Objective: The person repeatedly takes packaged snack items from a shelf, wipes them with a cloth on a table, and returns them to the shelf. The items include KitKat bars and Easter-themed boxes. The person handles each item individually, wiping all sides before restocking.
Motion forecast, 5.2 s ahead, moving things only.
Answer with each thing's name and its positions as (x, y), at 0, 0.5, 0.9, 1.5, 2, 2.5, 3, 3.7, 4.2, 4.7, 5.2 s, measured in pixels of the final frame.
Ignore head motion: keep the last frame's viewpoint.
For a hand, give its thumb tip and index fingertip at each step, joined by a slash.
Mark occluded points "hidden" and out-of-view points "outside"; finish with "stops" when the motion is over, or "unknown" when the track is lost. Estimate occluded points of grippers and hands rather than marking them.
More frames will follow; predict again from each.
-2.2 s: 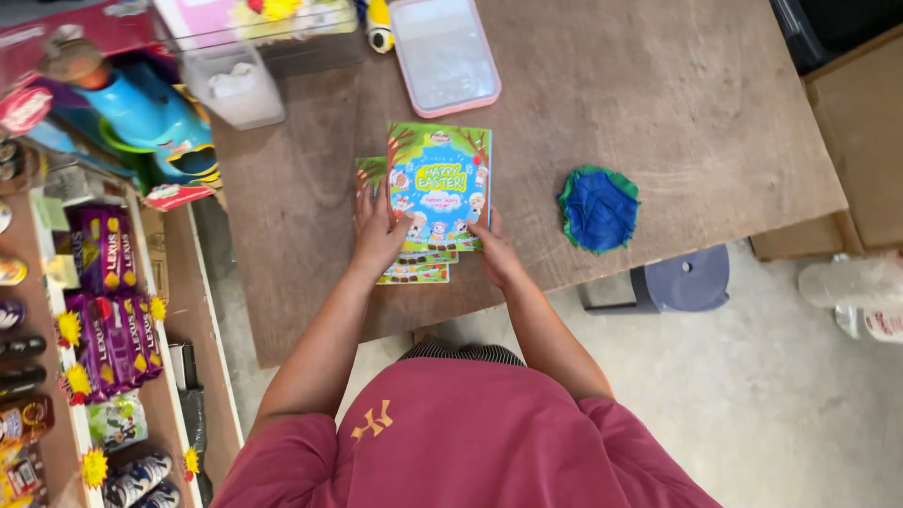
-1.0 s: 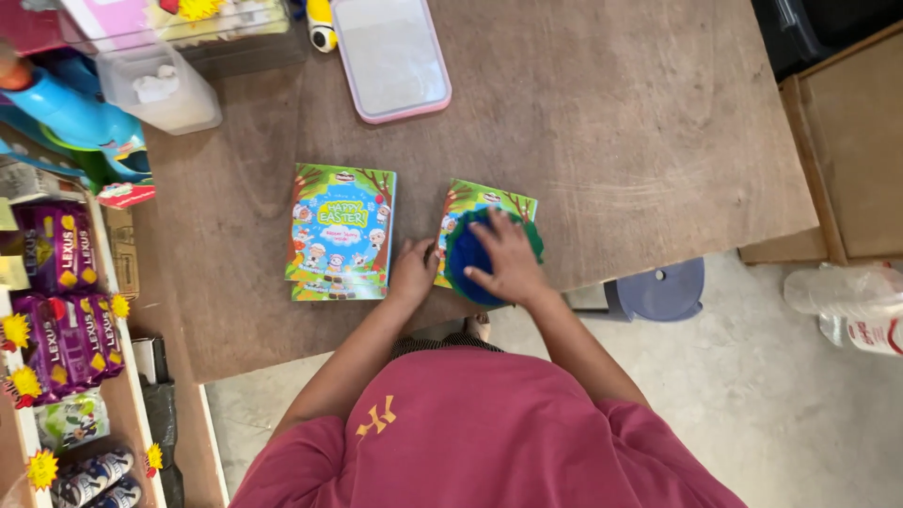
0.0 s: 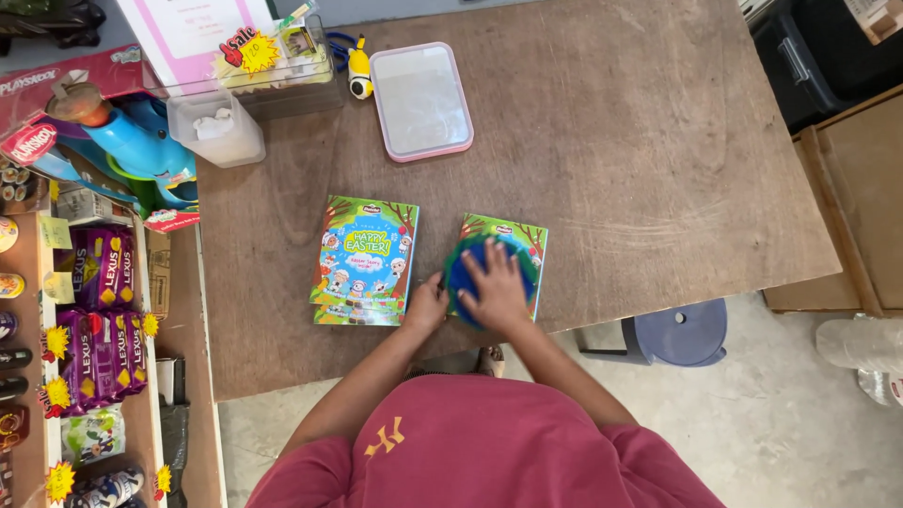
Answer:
Happy Easter chocolate box: (502, 257) (500, 256) (501, 251) (515, 233) (521, 199) (527, 217) (526, 227) (520, 224) (539, 211) (501, 209) (491, 214)
blue cloth with green edge: (490, 279) (496, 261) (540, 250) (579, 237) (533, 229) (565, 208) (583, 203) (578, 193) (599, 197) (557, 191) (543, 191)
left hand: (450, 288)/(448, 271) (451, 282)/(450, 271) (464, 265)/(461, 248) (493, 246)/(491, 230) (493, 235)/(494, 204) (509, 242)/(506, 218) (507, 247)/(503, 223) (489, 250)/(478, 238) (503, 235)/(494, 214) (493, 226)/(484, 207) (476, 234)/(474, 220)
right hand: (461, 294)/(466, 251) (477, 271)/(477, 236) (524, 256)/(553, 224) (584, 233)/(594, 220) (538, 227)/(534, 213) (587, 206)/(575, 204) (556, 212)/(563, 194) (554, 216)/(572, 182) (617, 196)/(619, 190) (544, 215)/(549, 204) (535, 212)/(537, 200)

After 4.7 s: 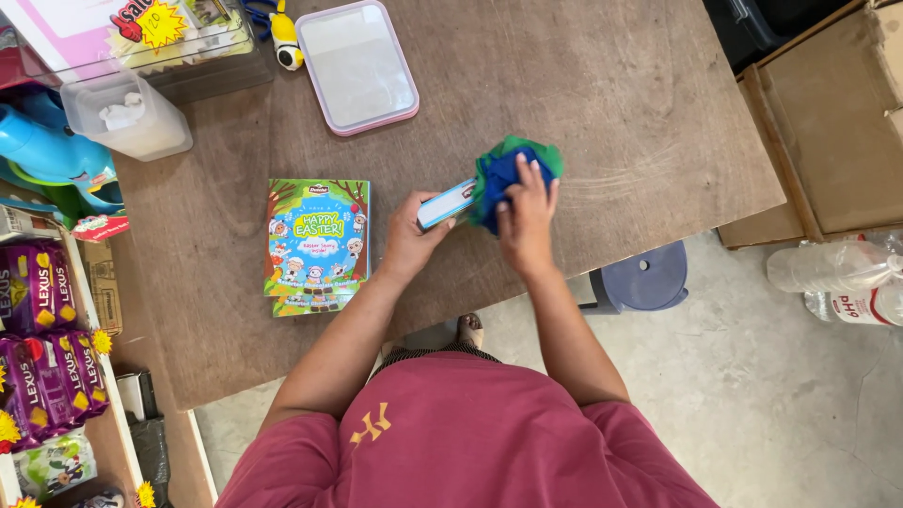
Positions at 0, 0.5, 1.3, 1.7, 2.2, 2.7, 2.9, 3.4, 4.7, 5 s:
Happy Easter chocolate box: (459, 202) (450, 206) (467, 195) (466, 226) (462, 234) (447, 218) (468, 234) (444, 204) (465, 231) (441, 209)
blue cloth with green edge: (514, 179) (500, 180) (469, 237) (499, 208) (494, 197) (480, 226) (536, 198) (505, 251) (509, 186) (461, 238)
left hand: (452, 220)/(440, 201) (436, 229)/(433, 213) (433, 219)/(435, 208) (447, 230)/(445, 214) (438, 233)/(435, 217) (414, 219)/(404, 193) (425, 227)/(421, 199) (394, 202)/(397, 194) (438, 245)/(439, 222) (408, 226)/(407, 207)
right hand: (503, 203)/(507, 192) (494, 202)/(493, 190) (473, 240)/(480, 218) (488, 208)/(521, 164) (489, 195)/(510, 153) (481, 229)/(490, 191) (539, 197)/(541, 174) (496, 260)/(493, 225) (489, 222)/(519, 178) (458, 283)/(458, 235)

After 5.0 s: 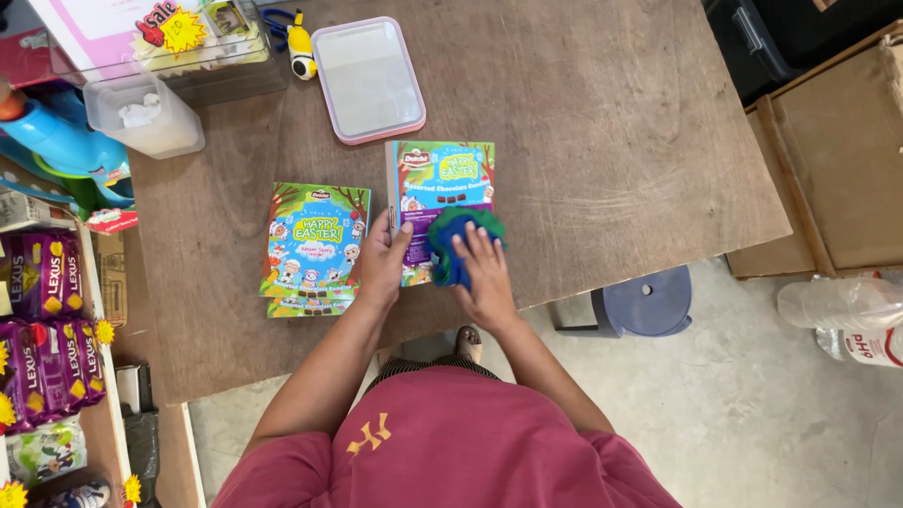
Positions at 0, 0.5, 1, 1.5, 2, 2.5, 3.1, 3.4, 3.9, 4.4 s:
Happy Easter chocolate box: (442, 209) (431, 258) (290, 477) outside outside outside outside outside outside outside
blue cloth with green edge: (463, 243) (493, 254) (491, 282) stops
left hand: (408, 223)/(410, 206) (391, 263)/(421, 260) (337, 376)/(395, 358) outside outside outside outside outside outside outside
right hand: (455, 284)/(457, 236) (491, 249)/(499, 215) (406, 320)/(385, 315) (221, 507)/(206, 492) outside outside outside outside outside outside

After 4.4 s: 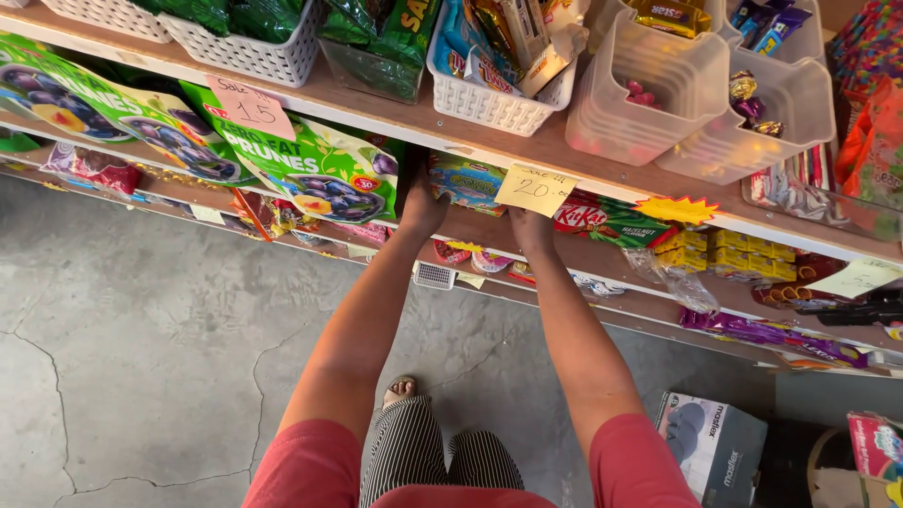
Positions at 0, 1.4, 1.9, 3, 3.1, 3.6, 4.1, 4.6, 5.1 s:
left hand: (449, 195)/(427, 157) outside outside outside outside outside outside outside outside
right hand: (508, 194)/(514, 183) outside outside outside outside outside outside outside outside

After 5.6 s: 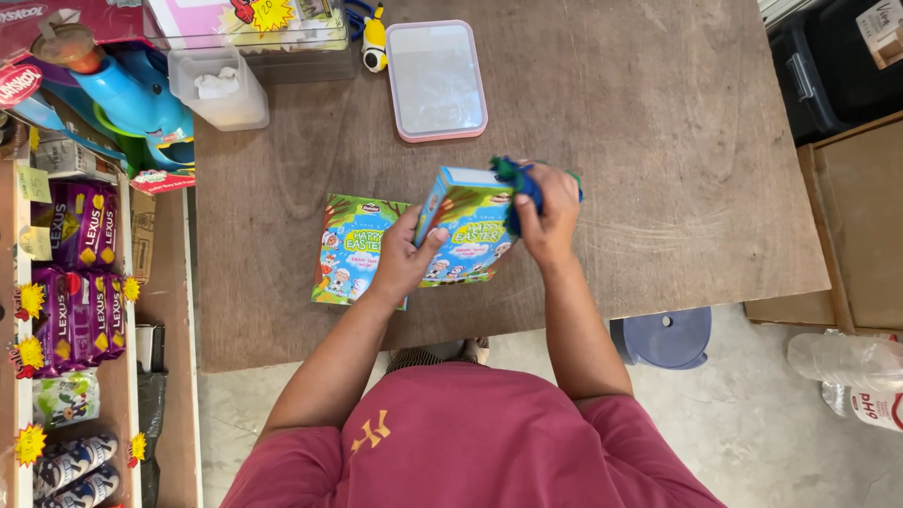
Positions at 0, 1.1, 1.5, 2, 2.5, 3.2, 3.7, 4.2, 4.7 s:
Happy Easter chocolate box: (466, 229) (317, 262) (260, 358) outside outside outside outside outside outside
blue cloth with green edge: (529, 186) (459, 250) (432, 298) stops
left hand: (448, 232)/(443, 207) (285, 258)/(294, 252) (242, 334)/(254, 318) outside outside outside outside outside outside
right hand: (518, 193)/(524, 170) (453, 258)/(463, 235) (359, 298)/(350, 276) (211, 466)/(198, 448) outside outside outside outside outside

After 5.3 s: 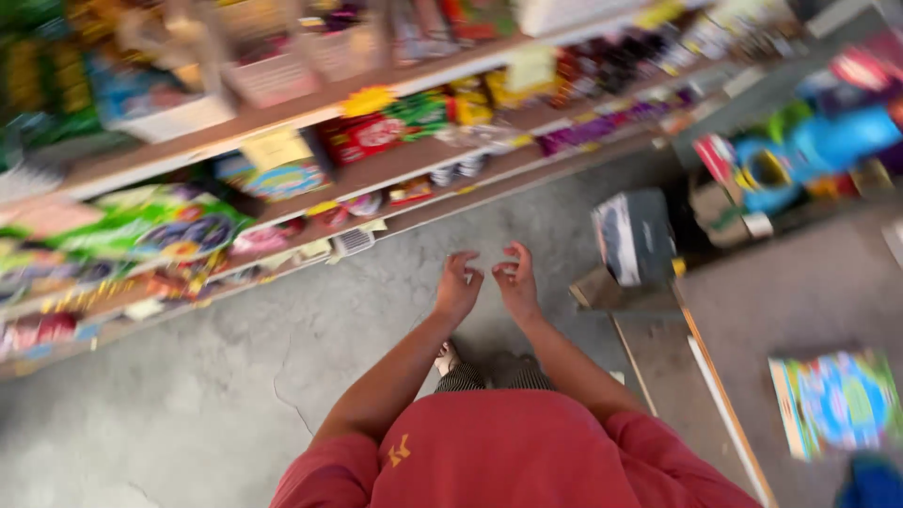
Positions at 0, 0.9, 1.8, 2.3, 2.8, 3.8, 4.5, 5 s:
Happy Easter chocolate box: (838, 404) (838, 404) (745, 387) (758, 395) (791, 395) (743, 325) (754, 351) (771, 351)
blue cloth with green edge: (872, 484) (872, 484) (872, 484) (859, 504) (891, 428) (803, 375) outside (834, 433)
left hand: (480, 274)/(477, 256) (820, 410)/(837, 392) (768, 408)/(756, 387) (796, 413)/(789, 398) (822, 421)/(824, 393) (769, 350)/(766, 320) (796, 378)/(796, 354) (791, 366)/(787, 346)
right hand: (493, 271)/(510, 245) (835, 464)/(879, 469) (820, 469)/(833, 462) outside/(865, 507) (870, 436)/outside (772, 384)/(804, 358) (896, 391)/outside (853, 437)/(853, 425)

